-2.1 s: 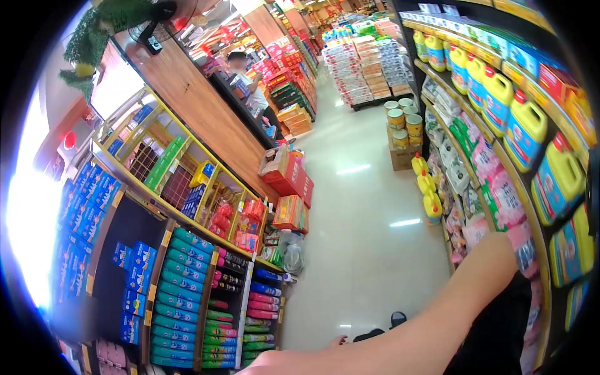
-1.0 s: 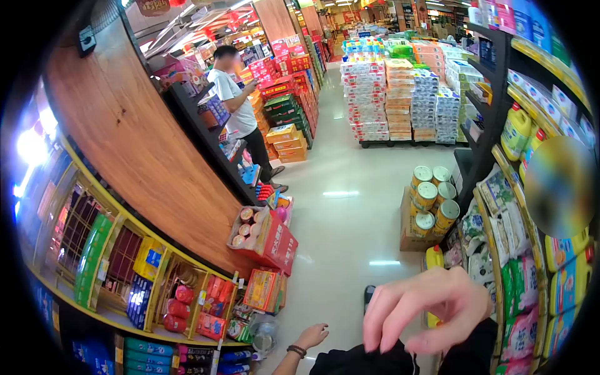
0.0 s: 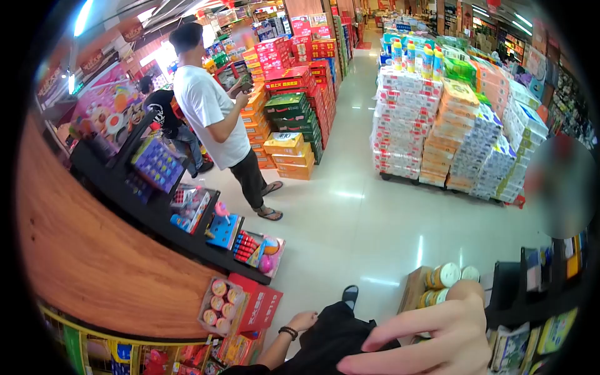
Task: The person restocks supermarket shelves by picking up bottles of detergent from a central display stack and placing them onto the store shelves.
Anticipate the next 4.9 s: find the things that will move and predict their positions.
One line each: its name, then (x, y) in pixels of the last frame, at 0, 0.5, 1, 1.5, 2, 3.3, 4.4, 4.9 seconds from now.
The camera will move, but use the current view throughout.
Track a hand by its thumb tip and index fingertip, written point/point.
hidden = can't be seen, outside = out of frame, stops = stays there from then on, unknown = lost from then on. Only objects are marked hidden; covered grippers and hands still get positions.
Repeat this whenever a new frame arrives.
yellow detergent bottle with red cap: (397, 54) (397, 54) (397, 54) (397, 54) (397, 54) (404, 75) (412, 264) outside
left hand: (318, 318)/(316, 313) (374, 214)/(373, 210) (412, 144)/(412, 142) (415, 90)/(415, 87) (402, 58)/(393, 52) (399, 83)/(405, 74) (401, 249)/(413, 261) (427, 361)/outside
right hand: outside (467, 147)/(464, 143) (458, 130)/(453, 128) (440, 93)/(435, 94) (418, 73)/(415, 74) (421, 79)/(416, 82) (421, 308)/(426, 305) outside

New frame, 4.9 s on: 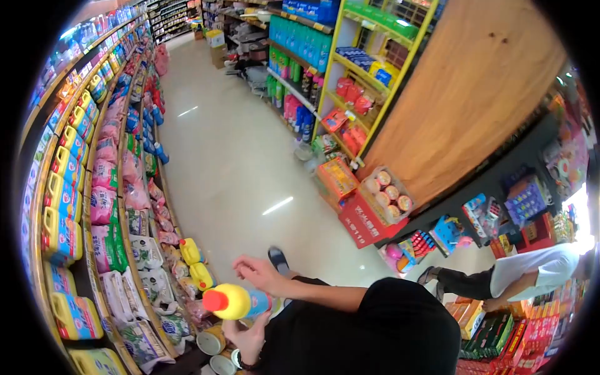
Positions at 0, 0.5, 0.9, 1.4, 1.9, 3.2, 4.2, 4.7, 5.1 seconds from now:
yellow detergent bottle with red cap: (239, 302) (209, 163) (169, 115) (144, 83) (149, 72) (114, 67) (113, 63) hidden hidden
left hand: (263, 311)/(240, 297) (215, 176)/(204, 159) (173, 122)/(166, 115) (150, 83)/(144, 83) (151, 70)/(149, 72) (118, 67)/(113, 67) (118, 65)/(112, 66) (147, 79)/(146, 82) (151, 88)/(151, 91)
right hand: (238, 264)/(234, 265) (208, 113)/(195, 122) (174, 110)/(170, 117) (157, 90)/(156, 92) (152, 74)/(153, 76) (120, 66)/(117, 64) (124, 59)/(123, 58) (137, 71)/(136, 73) (149, 84)/(150, 86)

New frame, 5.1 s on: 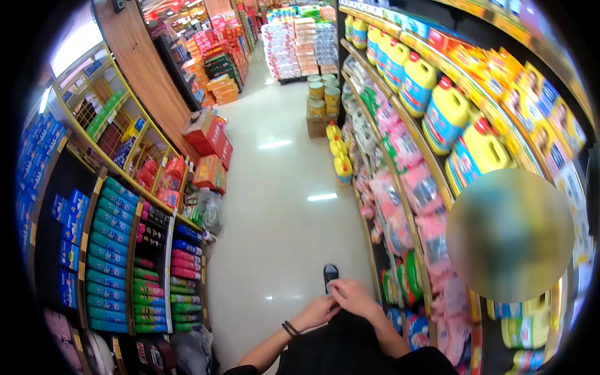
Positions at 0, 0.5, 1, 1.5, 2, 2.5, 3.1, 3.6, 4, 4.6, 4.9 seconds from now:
yellow detergent bottle with red cap: hidden hidden hidden hidden hidden (268, 17) (268, 17) (268, 17) (266, 16) (253, 31) (250, 36)
left hand: (339, 308)/(340, 300) (305, 205)/(304, 198) (266, 129)/(265, 126) (267, 85)/(267, 86) (259, 70)/(259, 71) (257, 44)/(257, 43) (259, 32)/(259, 31) (267, 19)/(266, 17) (266, 17)/(266, 14) (250, 28)/(254, 28) (246, 35)/(250, 35)
right hand: (334, 290)/(333, 285) (308, 168)/(306, 168) (274, 126)/(276, 127) (273, 98)/(274, 99) (259, 67)/(259, 68) (258, 44)/(258, 44) (262, 30)/(261, 30) (265, 20)/(267, 19) (264, 20)/(269, 19) (252, 34)/(257, 34) (249, 39)/(254, 38)

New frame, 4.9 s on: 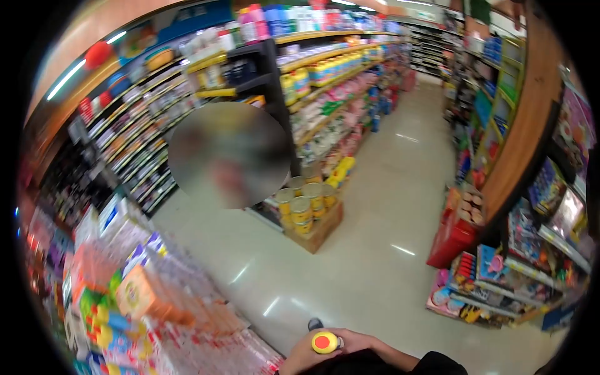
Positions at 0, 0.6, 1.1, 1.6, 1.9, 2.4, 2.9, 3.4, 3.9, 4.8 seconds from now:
yellow detergent bottle with red cap: (324, 343) (364, 212) (380, 167) (385, 119) (395, 112) (410, 93) (405, 80) (392, 68) (375, 55) hidden
left hand: (340, 352)/(331, 332) (373, 214)/(368, 202) (386, 166)/(384, 160) (389, 118)/(390, 112) (394, 111)/(397, 108) (407, 92)/(410, 89) (405, 81)/(404, 79) (393, 69)/(391, 66) (377, 56)/(375, 54) (366, 60)/(364, 59)
right hand: (331, 354)/(317, 333) (362, 231)/(365, 218) (378, 179)/(381, 173) (385, 129)/(386, 122) (395, 118)/(395, 114) (406, 97)/(408, 95) (405, 83)/(405, 80) (394, 71)/(393, 68) (377, 57)/(376, 54) (376, 57)/(373, 56)

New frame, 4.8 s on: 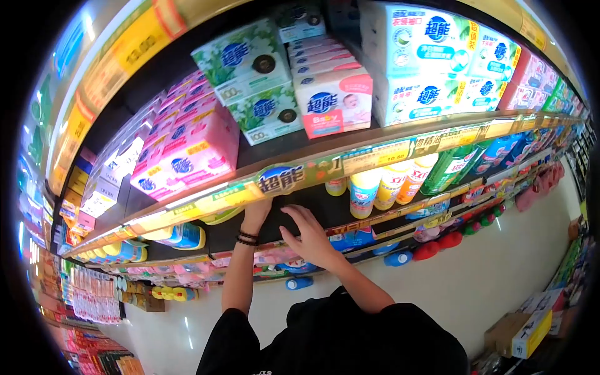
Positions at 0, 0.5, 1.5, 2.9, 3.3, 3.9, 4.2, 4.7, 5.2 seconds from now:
left hand: (272, 184)/(268, 175) (274, 179)/(268, 167) (227, 359)/(226, 355) (112, 347)/(112, 346) (107, 341)/(106, 340) (97, 335)/(97, 334) (86, 327)/(86, 327) (78, 307)/(77, 306) (69, 293)/(67, 294)
right hand: (282, 229)/(285, 209) (267, 287)/(263, 276) (224, 347)/(225, 345) (120, 345)/(122, 346) (107, 340)/(109, 340) (96, 331)/(97, 332) (86, 323)/(87, 323) (79, 304)/(80, 304) (69, 290)/(68, 286)

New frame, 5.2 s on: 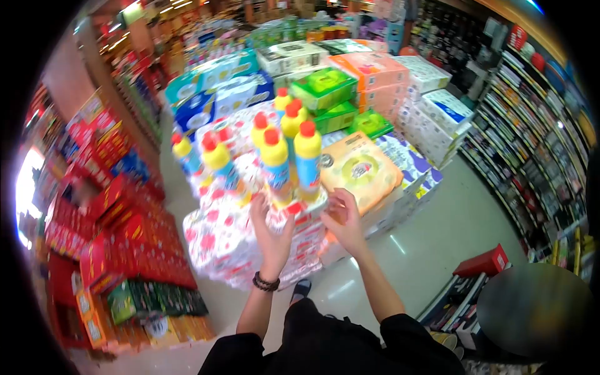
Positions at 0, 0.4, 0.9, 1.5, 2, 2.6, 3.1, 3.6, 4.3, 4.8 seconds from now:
yellow detergent bottle with red cap: (276, 169) (282, 168) (295, 212) outside outside hidden hidden hidden hidden hidden
yellow detergent bottle with red cap: (308, 161) (312, 176) (348, 315) outside hidden hidden hidden hidden hidden hidden
left hand: (292, 219)/(265, 197) (289, 196)/(270, 177) (310, 244)/(299, 220) outside outside unknown
right hand: (320, 218)/(333, 193) (298, 194)/(311, 170) (328, 315)/(348, 302) outside outside unknown

